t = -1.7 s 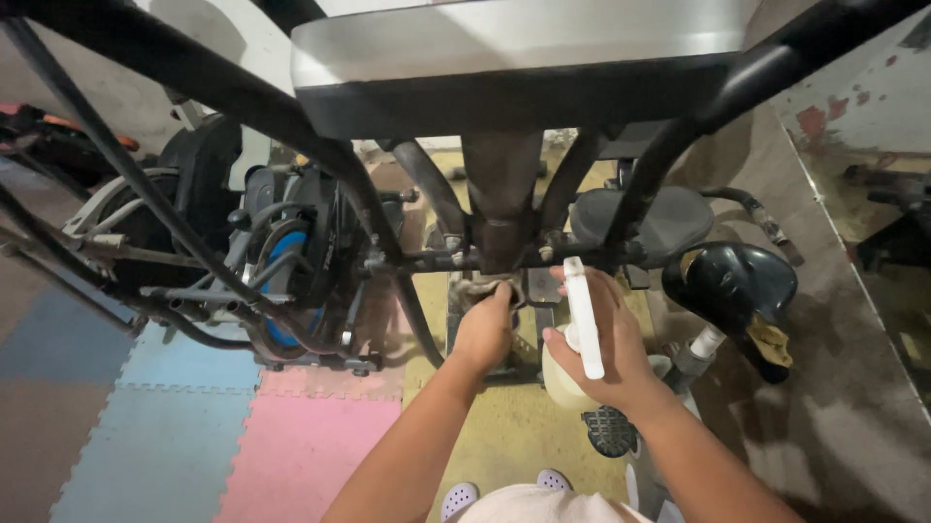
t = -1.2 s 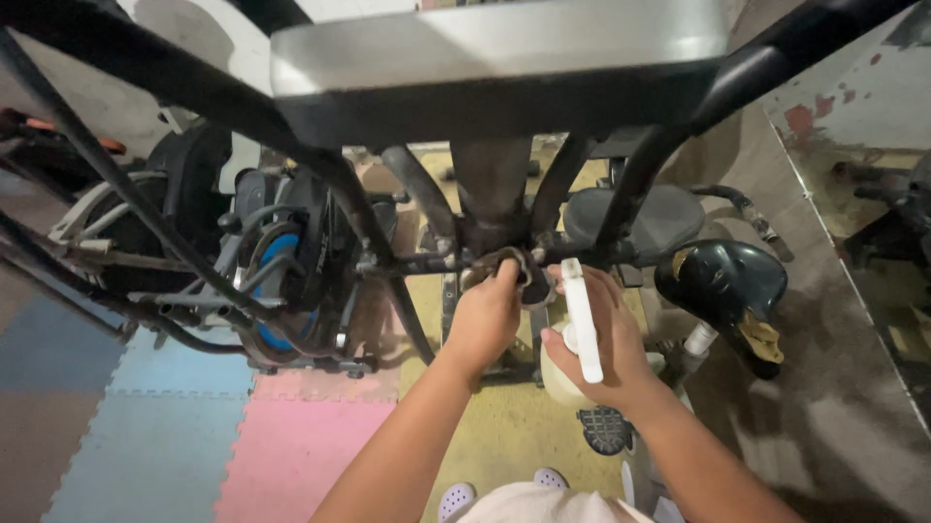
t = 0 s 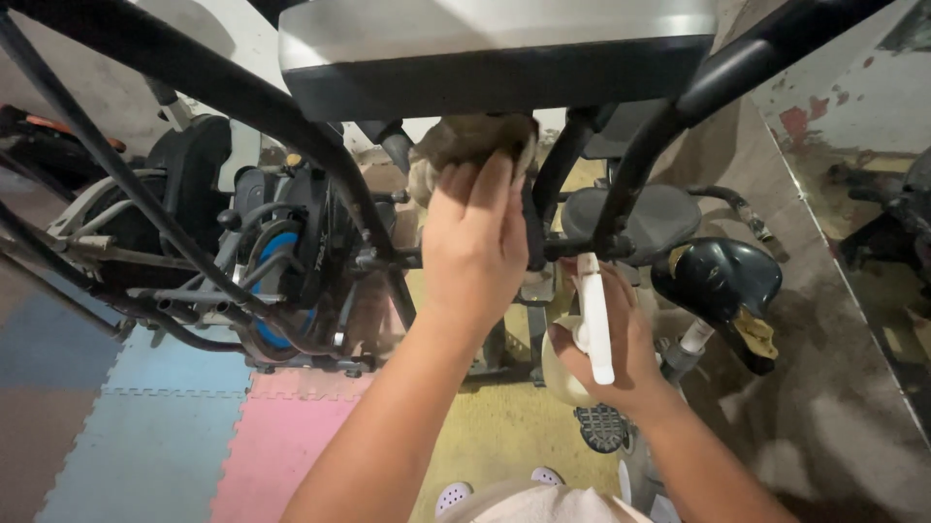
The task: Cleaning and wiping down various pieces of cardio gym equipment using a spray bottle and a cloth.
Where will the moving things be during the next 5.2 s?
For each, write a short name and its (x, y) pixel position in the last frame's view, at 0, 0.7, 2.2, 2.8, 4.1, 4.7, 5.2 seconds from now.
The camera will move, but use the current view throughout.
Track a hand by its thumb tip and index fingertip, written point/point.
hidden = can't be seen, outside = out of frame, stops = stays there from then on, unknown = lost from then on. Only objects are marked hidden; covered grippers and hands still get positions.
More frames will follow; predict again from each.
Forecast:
white spray bottle: (585, 349) (563, 348) (580, 343) (541, 334) (537, 335) (534, 342) (525, 345)
brown cleaning cloth: (473, 150) (489, 218) (500, 291) (504, 289) (498, 293) (491, 279) (489, 263)
left hand: (518, 175)/(517, 149) (514, 246)/(520, 219) (495, 278)/(498, 272) (503, 277)/(504, 256) (503, 276)/(493, 263) (495, 277)/(490, 275) (503, 272)/(497, 269)
right hand: (550, 318)/(569, 260) (527, 336)/(543, 268) (545, 325)/(555, 260) (513, 322)/(515, 275) (520, 333)/(522, 274) (514, 345)/(515, 271) (514, 339)/(508, 261)

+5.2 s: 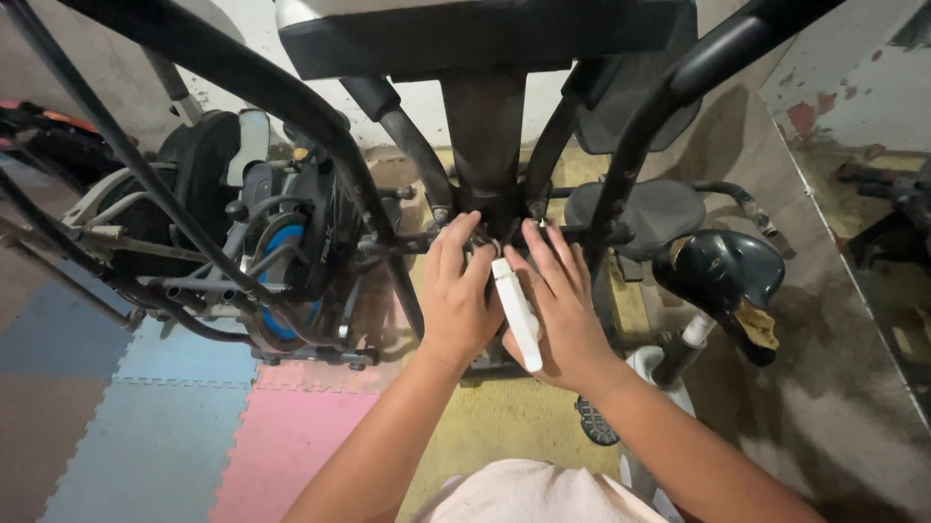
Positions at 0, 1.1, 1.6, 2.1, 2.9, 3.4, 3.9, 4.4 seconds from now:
white spray bottle: (521, 328) (551, 319) (566, 323) (570, 322) (593, 322) (590, 323) (590, 296) (593, 295)
brown cleaning cloth: (486, 247) (505, 209) (512, 207) (519, 221) (547, 102) (518, 184) (567, 110) (537, 136)
left hand: (500, 256)/(493, 253) (509, 189)/(512, 182) (503, 188)/(506, 177) (508, 211)/(508, 209) (563, 136)/(569, 106) (523, 222)/(540, 189) (575, 155)/(597, 121) (526, 156)/(542, 132)
right hand: (511, 323)/(504, 246) (519, 301)/(533, 227) (540, 297)/(551, 227) (544, 303)/(558, 233) (565, 312)/(585, 233) (555, 306)/(575, 235) (556, 256)/(590, 193) (551, 273)/(587, 200)

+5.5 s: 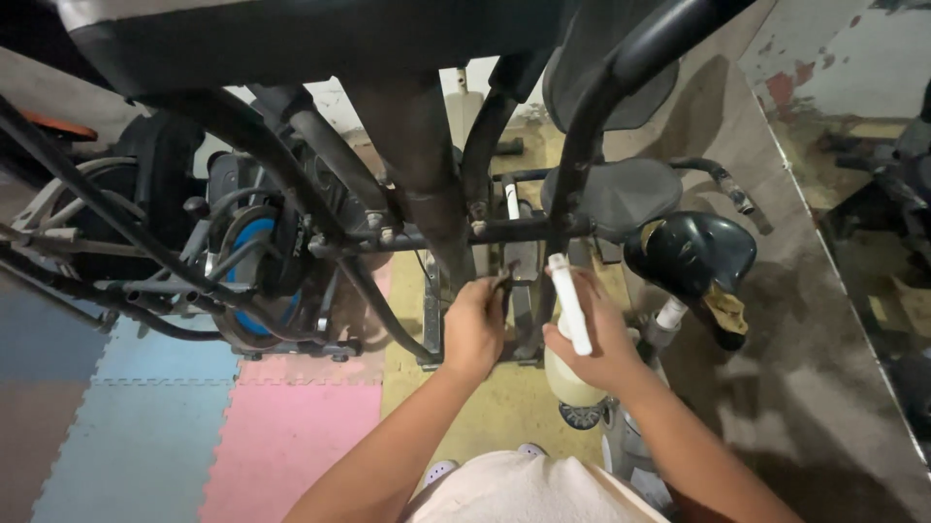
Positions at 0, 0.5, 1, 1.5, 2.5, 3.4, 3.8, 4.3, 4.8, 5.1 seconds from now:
white spray bottle: (573, 341) (559, 326) (536, 320) (526, 320) (585, 337) (505, 338) (500, 328) (511, 342) (544, 352) (538, 334)
brown cleaning cloth: (502, 286) (513, 298) (495, 295) (484, 297) (545, 296) (461, 315) (469, 303) (485, 328) (554, 302) (582, 315)
left hand: (501, 293)/(504, 292) (502, 272)/(499, 274) (483, 278)/(485, 278) (474, 279)/(476, 279) (537, 276)/(531, 274) (446, 284)/(448, 282) (456, 297)/(466, 295) (513, 390)/(523, 336) (554, 373)/(560, 341) (556, 348)/(561, 333)
right hand: (544, 329)/(548, 268) (537, 312)/(538, 276) (515, 316)/(514, 286) (508, 329)/(511, 296) (564, 318)/(574, 288) (486, 339)/(489, 298) (472, 322)/(482, 265) (469, 326)/(501, 272) (524, 359)/(537, 282) (575, 343)/(562, 292)

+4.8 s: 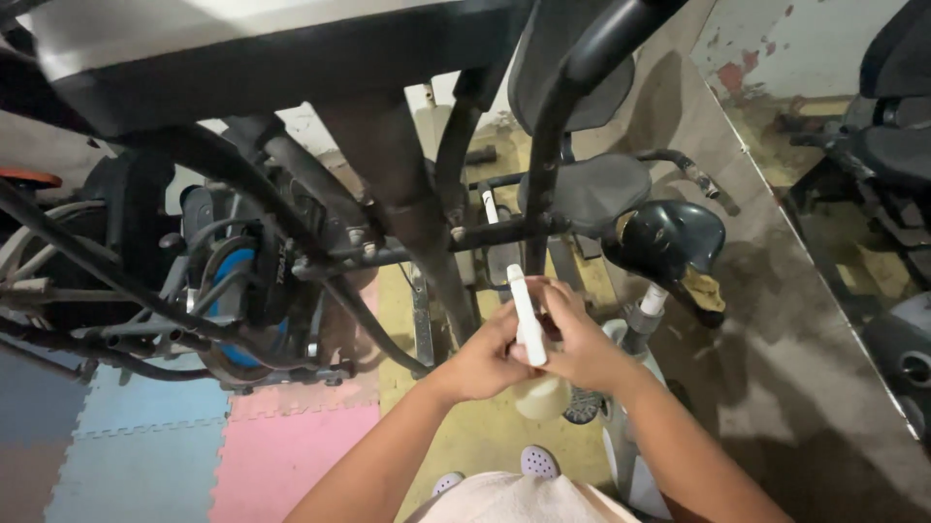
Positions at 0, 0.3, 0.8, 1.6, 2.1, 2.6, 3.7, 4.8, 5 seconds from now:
white spray bottle: (534, 352) (525, 335) (517, 316) (505, 316) (495, 304) (470, 307) (445, 316) (420, 327) (417, 328)
brown cleaning cloth: (538, 302) (567, 312) (607, 253) (553, 261) (573, 229) (511, 219) (468, 254) (470, 235) (463, 251)
left hand: (545, 371)/(547, 339) (545, 346)/(548, 331) (545, 327)/(533, 307) (536, 329)/(522, 312) (523, 313)/(511, 299) (495, 311)/(483, 299) (467, 323)/(459, 314) (447, 334)/(434, 318) (443, 335)/(432, 320)
right hand: (515, 361)/(520, 285) (563, 340)/(545, 292) (612, 245)/(622, 236) (524, 287)/(534, 266) (561, 248)/(562, 234) (494, 257)/(498, 223) (446, 239)/(446, 234) (458, 251)/(456, 230) (458, 269)/(454, 247)

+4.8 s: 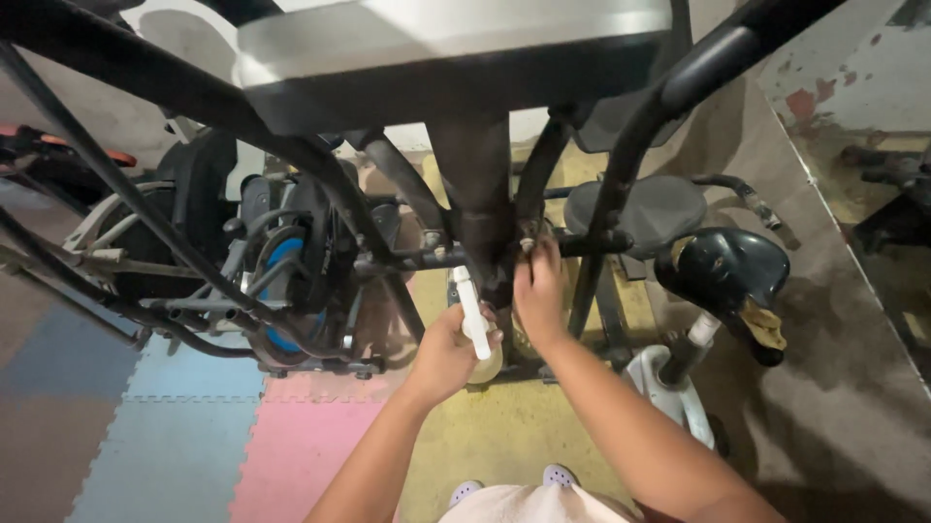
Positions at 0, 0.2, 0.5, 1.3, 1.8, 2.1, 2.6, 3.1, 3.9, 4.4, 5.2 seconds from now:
white spray bottle: (476, 330) (472, 331) (479, 328) (497, 318) (490, 320) (496, 320) (496, 320) (499, 321) (501, 317) stops
brown cleaning cloth: (532, 244) (521, 260) (526, 260) (546, 240) (542, 235) (527, 253) (551, 237) (524, 259) (522, 262) (550, 240) (550, 240)
left hand: (502, 339)/(490, 322) (498, 340)/(487, 324) (504, 340)/(491, 322) (521, 331)/(511, 314) (510, 333)/(500, 314) (521, 335)/(509, 319) (522, 332)/(513, 314) (524, 330)/(513, 314) (527, 329)/(516, 312) stops
right hand: (518, 259)/(518, 238) (515, 277)/(513, 255) (512, 285)/(510, 289) (514, 259)/(526, 246) (509, 274)/(521, 250) (523, 246)/(522, 242) (532, 292)/(531, 254) (518, 261)/(524, 260) (505, 272)/(522, 250) (539, 282)/(530, 267) (532, 292)/(518, 252)

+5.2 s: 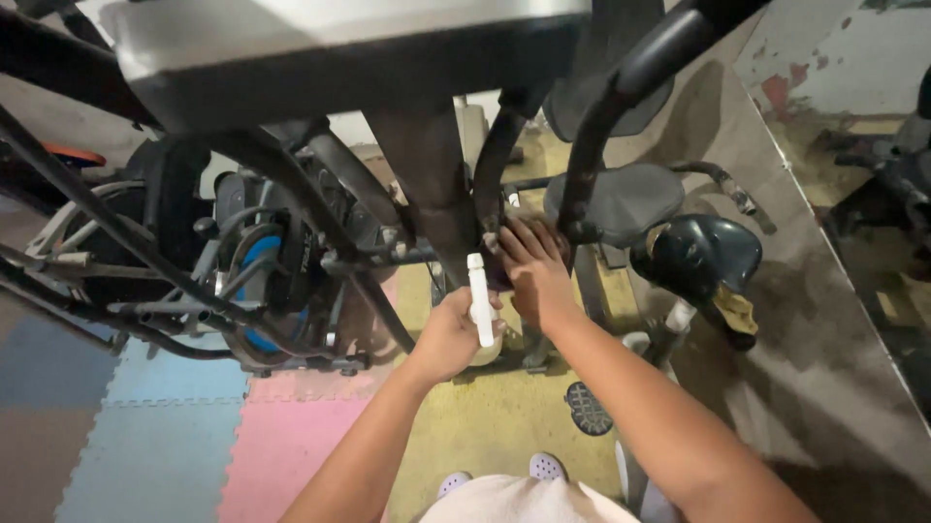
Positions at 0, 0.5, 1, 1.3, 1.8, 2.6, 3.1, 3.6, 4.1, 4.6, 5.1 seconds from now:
white spray bottle: (482, 314) (485, 328) (482, 332) (491, 328) (510, 319) (509, 325) (507, 320) (514, 317) (525, 307) (527, 297) (521, 297)
brown cleaning cloth: (529, 235) (530, 213) (512, 248) (530, 229) (631, 263) (587, 231) (555, 274) (560, 262) (554, 258) (552, 274) (552, 269)
left hand: (504, 329)/(496, 308) (505, 351)/(498, 330) (504, 353)/(498, 333) (512, 350)/(506, 326) (529, 342)/(525, 322) (529, 345)/(523, 323) (527, 340)/(523, 317) (533, 341)/(528, 319) (543, 324)/(533, 304) (547, 306)/(528, 298) (541, 309)/(526, 290)
right hand: (512, 289)/(497, 248) (499, 256)/(506, 219) (499, 261)/(508, 243) (522, 291)/(503, 240) (608, 274)/(637, 248) (551, 256)/(565, 250) (535, 288)/(545, 260) (540, 304)/(539, 295) (539, 279)/(540, 268) (538, 282)/(542, 268) (531, 290)/(537, 274)

